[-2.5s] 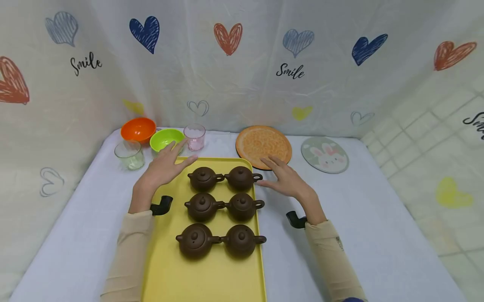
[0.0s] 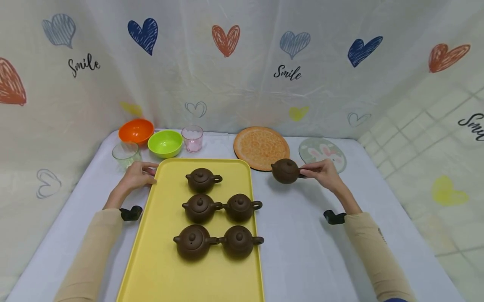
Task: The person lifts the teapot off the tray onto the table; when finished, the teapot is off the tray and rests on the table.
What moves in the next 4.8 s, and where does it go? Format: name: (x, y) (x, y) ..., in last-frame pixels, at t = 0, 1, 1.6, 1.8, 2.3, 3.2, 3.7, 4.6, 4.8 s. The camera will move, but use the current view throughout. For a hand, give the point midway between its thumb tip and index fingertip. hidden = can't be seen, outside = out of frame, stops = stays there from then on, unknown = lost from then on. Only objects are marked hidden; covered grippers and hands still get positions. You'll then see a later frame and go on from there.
small brown clay teapot: (285, 170) (313, 180) stops
small brown clay teapot: (200, 180) (200, 180) (200, 180) (200, 180) (200, 180) (201, 181) (224, 174) (268, 180) (268, 180)
right hand: (308, 171) (336, 180) (302, 162) (272, 161) (226, 172) (222, 181) (245, 173) (289, 178) (289, 178)

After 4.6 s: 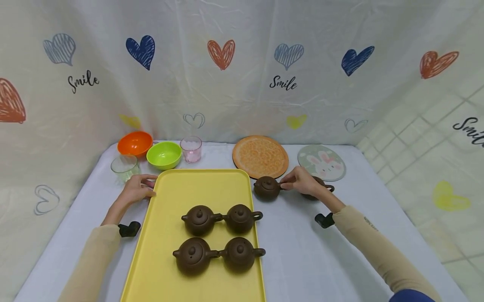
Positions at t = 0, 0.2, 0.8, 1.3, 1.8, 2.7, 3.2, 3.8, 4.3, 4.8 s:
round brown clay teapot: (240, 218) (240, 218) (240, 218) (240, 218) (240, 218) (266, 204) (309, 209) (317, 211) stops
right hand: (288, 186) (288, 186) (282, 178) (264, 208) (259, 217) (290, 202) (331, 208) (339, 209) (339, 209) (305, 192)

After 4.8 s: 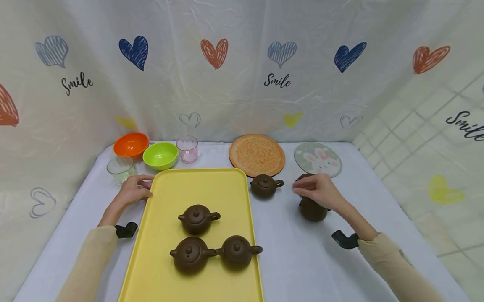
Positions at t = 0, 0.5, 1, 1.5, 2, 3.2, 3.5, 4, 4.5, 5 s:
round brown clay teapot: (197, 219) (197, 219) (197, 219) (197, 220) (223, 210) (265, 211) stops
right hand: (300, 189) (237, 206) (218, 219) (216, 218) (244, 207) (288, 210) (287, 208) (273, 212) (259, 242) (258, 252)

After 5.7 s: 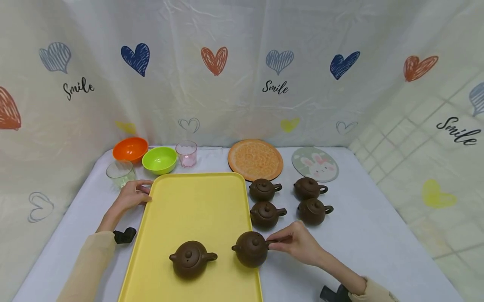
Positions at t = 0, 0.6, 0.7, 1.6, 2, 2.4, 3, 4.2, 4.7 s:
round brown clay teapot: (251, 249) (301, 243) (305, 242) (312, 242) stops
large brown clay teapot: (190, 259) (190, 259) (190, 259) (190, 259) (190, 259) (190, 259) (189, 259) (254, 250) (271, 252)
right hand: (274, 246) (324, 242) (328, 242) (335, 237) (296, 223) (244, 234) (213, 260) (276, 246) (293, 250)

